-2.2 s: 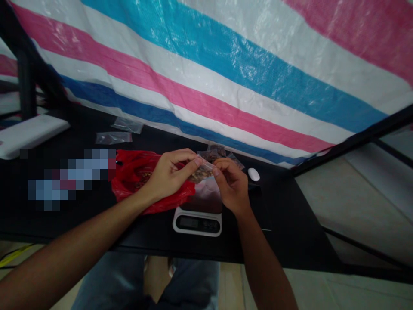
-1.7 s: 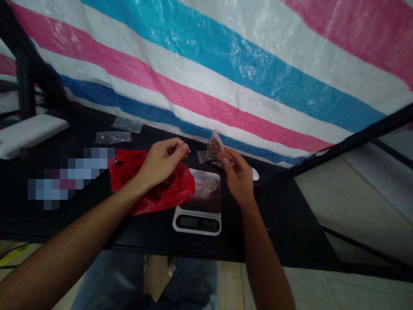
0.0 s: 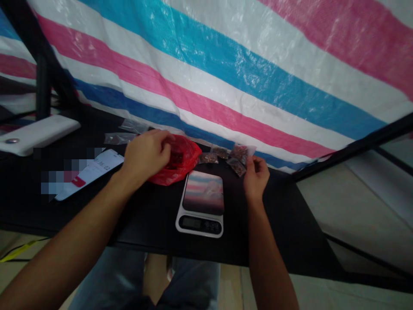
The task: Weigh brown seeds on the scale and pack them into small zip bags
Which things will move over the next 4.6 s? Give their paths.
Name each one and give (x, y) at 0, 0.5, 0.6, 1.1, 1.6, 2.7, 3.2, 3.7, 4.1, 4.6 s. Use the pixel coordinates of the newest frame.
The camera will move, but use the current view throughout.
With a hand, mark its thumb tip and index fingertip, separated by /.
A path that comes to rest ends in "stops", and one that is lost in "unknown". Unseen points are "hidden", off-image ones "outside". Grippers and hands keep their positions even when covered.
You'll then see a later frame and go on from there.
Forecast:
red plastic bag of seeds: (176, 159) (171, 159) (170, 156) (164, 152) (162, 161) (156, 164) stops
small clear zip bag: (208, 158) (208, 158) (208, 158) (208, 158) hidden (189, 146) (185, 149) (182, 155) (183, 150) (181, 148)
left hand: (167, 143)/(171, 139) (151, 149)/(150, 144) (148, 144)/(150, 135) (150, 148)/(138, 137) (164, 167)/(168, 162) (184, 141)/(187, 137) (181, 144)/(185, 142) (185, 146)/(178, 159) (179, 144)/(171, 154) (189, 152)/(190, 139)
right hand: (250, 157)/(249, 159) (214, 145)/(212, 155) (193, 153)/(206, 163) (195, 142)/(199, 147) (178, 160)/(177, 160) (198, 141)/(194, 147) (190, 147)/(191, 153) (183, 152)/(184, 158) (190, 149)/(193, 155) (193, 147)/(192, 151)

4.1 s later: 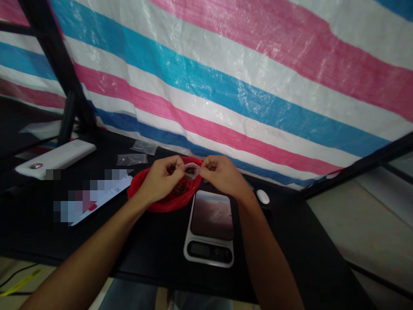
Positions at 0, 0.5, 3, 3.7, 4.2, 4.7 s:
small clear zip bag: hidden hidden (238, 162) (226, 166) (200, 152) (178, 140)
small clear zip bag: (192, 172) (191, 171) (221, 166) (217, 186) stops
left hand: (189, 167)/(181, 177) (198, 175)/(199, 162) (226, 173)/(216, 166) (227, 157)/(226, 163) (195, 149)/(191, 150) (178, 135)/(175, 144)
right hand: (199, 172)/(202, 177) (202, 170)/(201, 174) (239, 170)/(241, 167) (232, 175)/(228, 167) (236, 189)/(231, 188) (200, 172)/(197, 174)

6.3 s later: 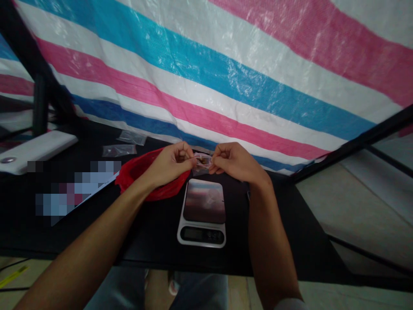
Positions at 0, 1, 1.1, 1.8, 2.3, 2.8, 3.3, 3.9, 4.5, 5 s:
small clear zip bag: (202, 161) (176, 154) (167, 160) (162, 168) (162, 169) (162, 170) (174, 161) (187, 164) (217, 157) (209, 168)
left hand: (199, 162)/(191, 160) (181, 165)/(173, 159) (173, 166)/(164, 161) (160, 169)/(153, 166) (156, 171)/(155, 166) (160, 170)/(155, 166) (171, 174)/(170, 151) (186, 176)/(185, 155) (196, 157)/(204, 148) (191, 163)/(198, 159)
right hand: (212, 163)/(213, 164) (212, 146)/(215, 153) (212, 146)/(215, 154) (215, 144)/(219, 153) (213, 145)/(217, 154) (213, 145)/(217, 155) (204, 159)/(203, 163) (195, 170)/(194, 173) (229, 166)/(228, 167) (230, 174)/(226, 173)

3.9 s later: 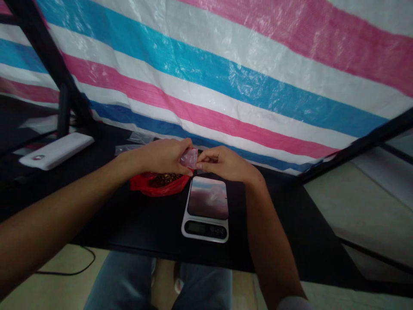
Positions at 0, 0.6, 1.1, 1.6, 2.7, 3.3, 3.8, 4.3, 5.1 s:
small clear zip bag: (189, 158) (217, 153) (208, 163) stops
small clear zip bag: hidden hidden (201, 156) (206, 137) (195, 150) (200, 155) (204, 153) (175, 142) (173, 156)
left hand: (190, 172)/(189, 153) (199, 155)/(207, 147) (196, 162)/(202, 158) (213, 135)/(210, 128) (203, 142)/(196, 146) (200, 150)/(203, 152) (197, 149)/(204, 151) (165, 130)/(172, 131) (173, 142)/(178, 140)
right hand: (197, 166)/(197, 170) (231, 163)/(230, 164) (233, 172)/(229, 172) (212, 156)/(211, 153) (208, 160)/(206, 163) (209, 159)/(208, 162) (214, 151)/(215, 154) (211, 149)/(211, 153) (210, 152)/(209, 155)

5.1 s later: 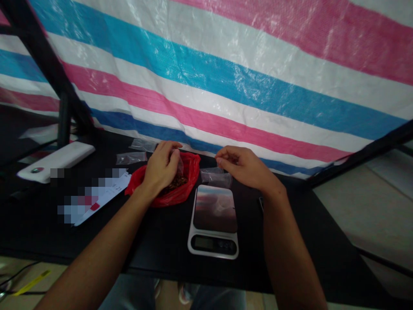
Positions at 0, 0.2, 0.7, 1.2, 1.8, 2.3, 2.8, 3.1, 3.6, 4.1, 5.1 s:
small clear zip bag: (177, 165) (179, 166) (181, 164) (181, 164) (177, 157) (179, 162) (180, 159) (180, 157) (179, 157) (177, 155) (189, 162)
left hand: (176, 150)/(182, 147) (178, 152)/(184, 148) (182, 152)/(185, 148) (186, 155)/(187, 152) (191, 156)/(185, 144) (188, 150)/(186, 160) unknown
right hand: (216, 161)/(216, 164) (216, 161)/(215, 164) (213, 164)/(212, 166) (196, 177)/(189, 178) (189, 178)/(179, 177) (189, 179)/(177, 178) (188, 180)/(176, 175) (190, 179)/(178, 177) (190, 179)/(179, 177) (195, 174)/(181, 168) (205, 160)/(196, 154)

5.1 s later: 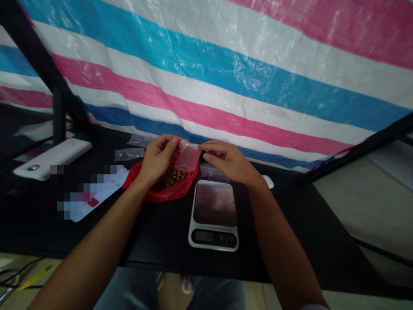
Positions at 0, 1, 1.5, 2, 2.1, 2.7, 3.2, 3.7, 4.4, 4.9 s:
small clear zip bag: (187, 156) (212, 164) (212, 164) (212, 164) (212, 164) hidden hidden hidden hidden hidden
small clear zip bag: hidden hidden (228, 152) (203, 156) (203, 156) (203, 162) (201, 164) (203, 166) (206, 159) (194, 156)
left hand: (181, 137)/(180, 143) (202, 163)/(199, 164) (198, 154)/(196, 161) (201, 156)/(196, 164) (201, 157)/(195, 164) (203, 162)/(197, 165) (203, 166)/(197, 164) (208, 168)/(200, 172) (201, 162)/(193, 157) (201, 161)/(200, 155)

